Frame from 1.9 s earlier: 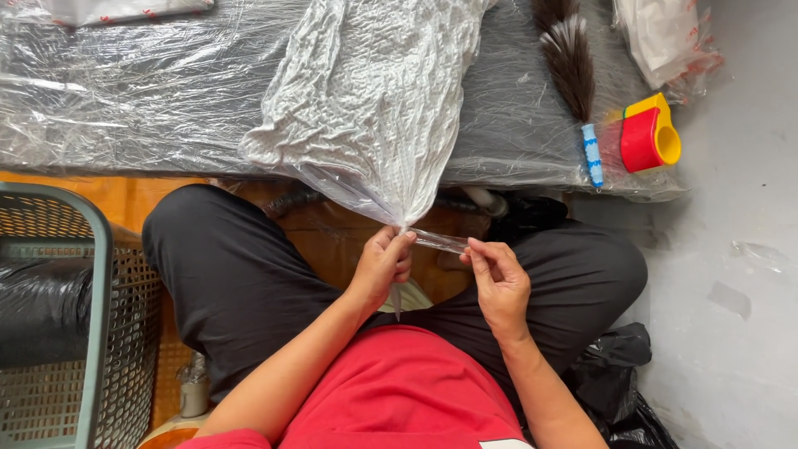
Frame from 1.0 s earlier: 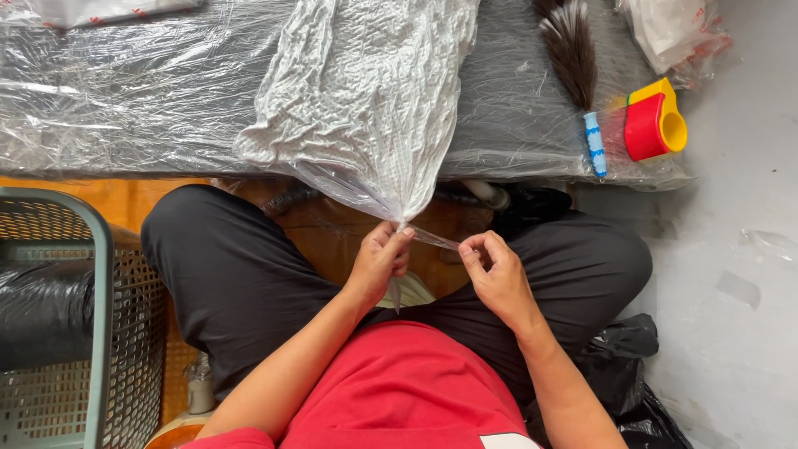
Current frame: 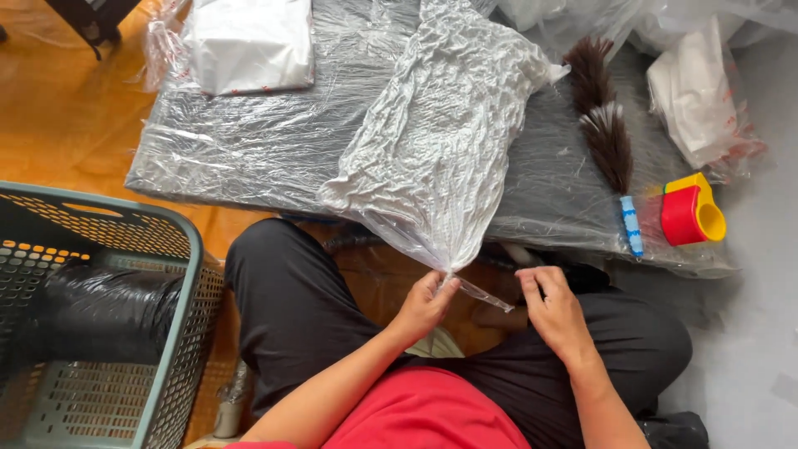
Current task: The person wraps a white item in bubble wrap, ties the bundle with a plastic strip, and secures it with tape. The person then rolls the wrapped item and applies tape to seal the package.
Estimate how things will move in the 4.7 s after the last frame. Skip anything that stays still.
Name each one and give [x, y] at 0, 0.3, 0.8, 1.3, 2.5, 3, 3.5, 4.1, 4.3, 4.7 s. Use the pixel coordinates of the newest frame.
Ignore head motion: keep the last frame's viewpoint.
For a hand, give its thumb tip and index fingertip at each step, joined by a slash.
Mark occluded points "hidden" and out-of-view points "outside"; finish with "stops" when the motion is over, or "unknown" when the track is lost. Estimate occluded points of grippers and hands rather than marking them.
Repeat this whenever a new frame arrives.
right hand: [519, 274]/[509, 284] [474, 295]/[473, 289] [473, 293]/[475, 295] [480, 293]/[473, 287] [482, 298]/[479, 291] [483, 296]/[483, 293] [484, 291]/[486, 293] [491, 287]/[488, 272] [508, 274]/[504, 258] [497, 286]/[493, 267]

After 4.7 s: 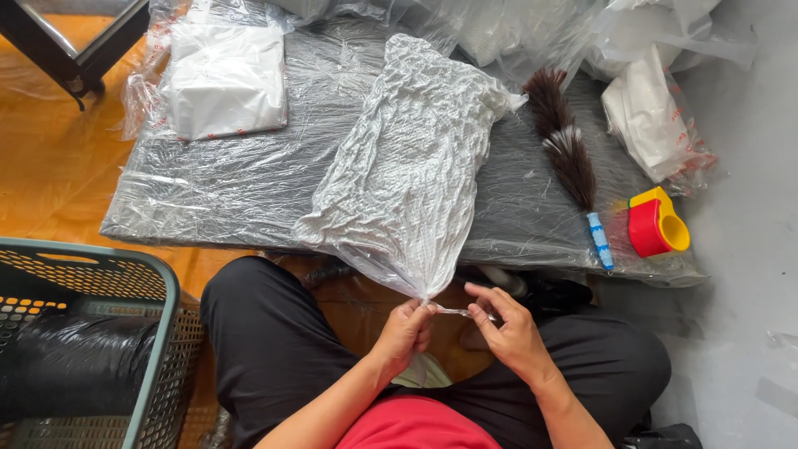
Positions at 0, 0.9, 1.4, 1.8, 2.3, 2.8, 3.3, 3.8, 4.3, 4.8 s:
right hand: [470, 309]/[466, 291] [481, 304]/[470, 302] [450, 312]/[450, 305] [470, 305]/[467, 310] [451, 314]/[462, 309] [454, 313]/[455, 311] [465, 313]/[467, 296] [469, 314]/[464, 298] [485, 310]/[478, 293] [497, 305]/[493, 277]

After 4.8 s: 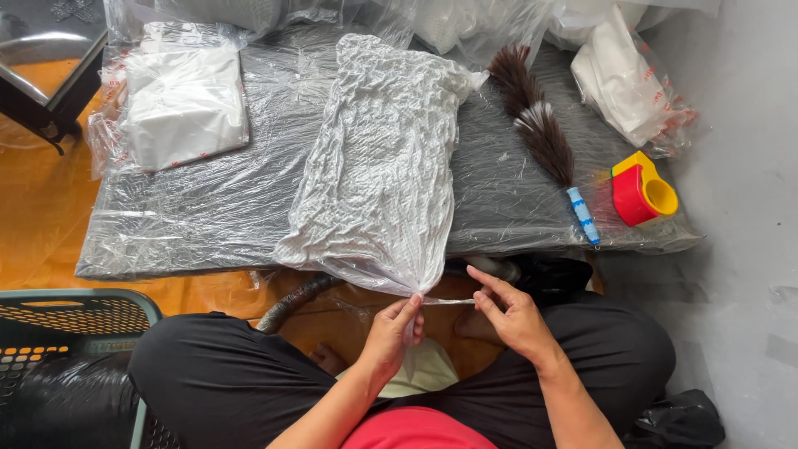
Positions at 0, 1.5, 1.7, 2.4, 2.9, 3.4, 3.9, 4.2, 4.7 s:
white pillow in a clear plastic bag: [382, 161] [374, 166] [374, 166] [375, 158] [373, 156] [376, 146] [390, 110] [401, 103] [390, 151]
left hand: [419, 297]/[423, 308] [418, 298]/[420, 301] [415, 299]/[416, 304] [414, 295]/[402, 290] [395, 273]/[387, 273] [403, 250]/[409, 227] [421, 162]/[449, 143] [428, 153]/[459, 136] [430, 200]/[459, 174]
right hand: [476, 297]/[470, 269] [424, 296]/[420, 285] [423, 296]/[421, 288] [427, 288]/[428, 286] [428, 276]/[416, 270] [445, 237]/[436, 229] [484, 175]/[477, 160] [485, 177]/[486, 141] [441, 222]/[455, 184]

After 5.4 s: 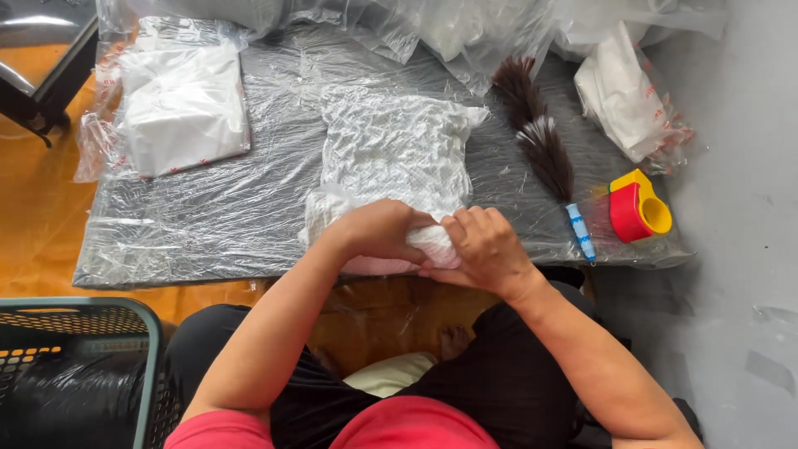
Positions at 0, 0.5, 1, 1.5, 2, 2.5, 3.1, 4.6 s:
white pillow in a clear plastic bag: [394, 190] [392, 179] [394, 174] [394, 177] [393, 166] [391, 157] [402, 153] [401, 163]
left hand: [428, 267]/[424, 235] [417, 246]/[420, 235] [415, 252]/[409, 218] [413, 267]/[404, 213] [412, 252]/[402, 209] [422, 225]/[404, 195] [393, 208]/[375, 151] [385, 134]/[367, 162]
right hand: [422, 268]/[448, 223] [421, 258]/[431, 224] [421, 246]/[434, 226] [417, 244]/[432, 211] [419, 240]/[434, 177] [427, 233]/[436, 178] [433, 207]/[438, 174] [436, 150]/[442, 171]

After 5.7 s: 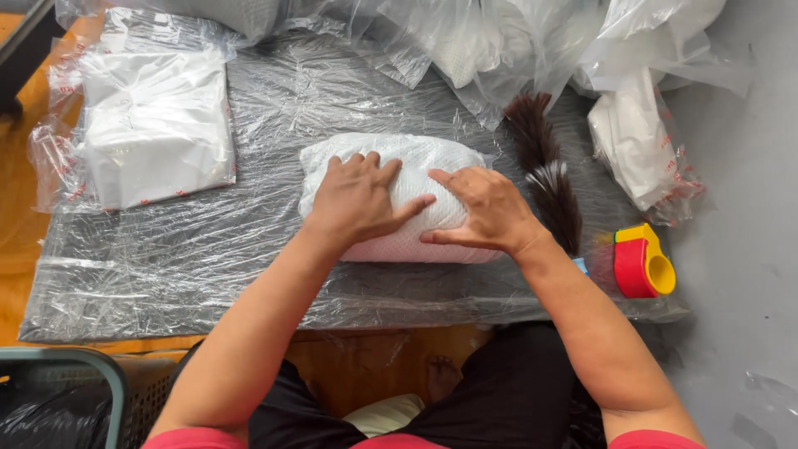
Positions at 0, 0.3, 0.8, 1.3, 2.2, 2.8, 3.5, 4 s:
white pillow in a clear plastic bag: [401, 200] [407, 186] [414, 165] [414, 165] [418, 236] [413, 258] [417, 243] [423, 242]
left hand: [421, 190]/[399, 165] [424, 155]/[388, 151] [427, 108]/[382, 119] [423, 107]/[382, 125] [412, 315]/[406, 212] [394, 319]/[399, 253] [405, 305]/[417, 223] [410, 312]/[449, 225]
right hand: [422, 238]/[428, 171] [421, 162]/[422, 153] [430, 89]/[430, 111] [414, 101]/[422, 119] [437, 263]/[451, 225] [422, 298]/[437, 207] [446, 291]/[442, 225] [453, 288]/[447, 239]

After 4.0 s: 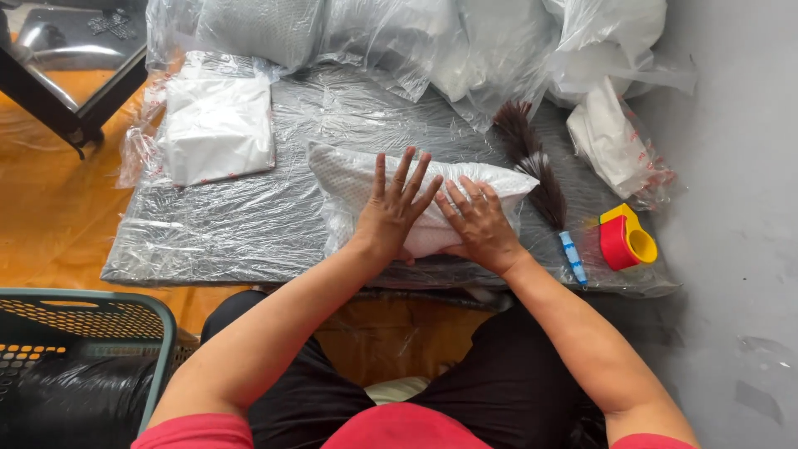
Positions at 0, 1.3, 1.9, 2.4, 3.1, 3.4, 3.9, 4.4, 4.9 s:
white pillow in a clear plastic bag: [418, 202] [418, 217] [416, 219] [415, 217] [417, 223] [427, 225] [426, 227] [423, 227] [418, 229]
red and yellow tape dispenser: [626, 238] [626, 238] [626, 238] [626, 238] [626, 238] [625, 233] [631, 231] [609, 170] [513, 178]
left hand: [409, 263]/[437, 182] [421, 258]/[431, 210] [423, 257]/[431, 224] [419, 257]/[445, 208] [422, 263]/[450, 229] [426, 252]/[450, 236] [422, 254]/[448, 238] stops
right hand: [447, 252]/[435, 195] [442, 260]/[456, 204] [444, 264]/[465, 216] [439, 258]/[459, 217] [472, 268]/[509, 219] [621, 231]/[661, 228] [625, 234]/[637, 246] [656, 148]/[635, 158] [545, 155]/[527, 165]

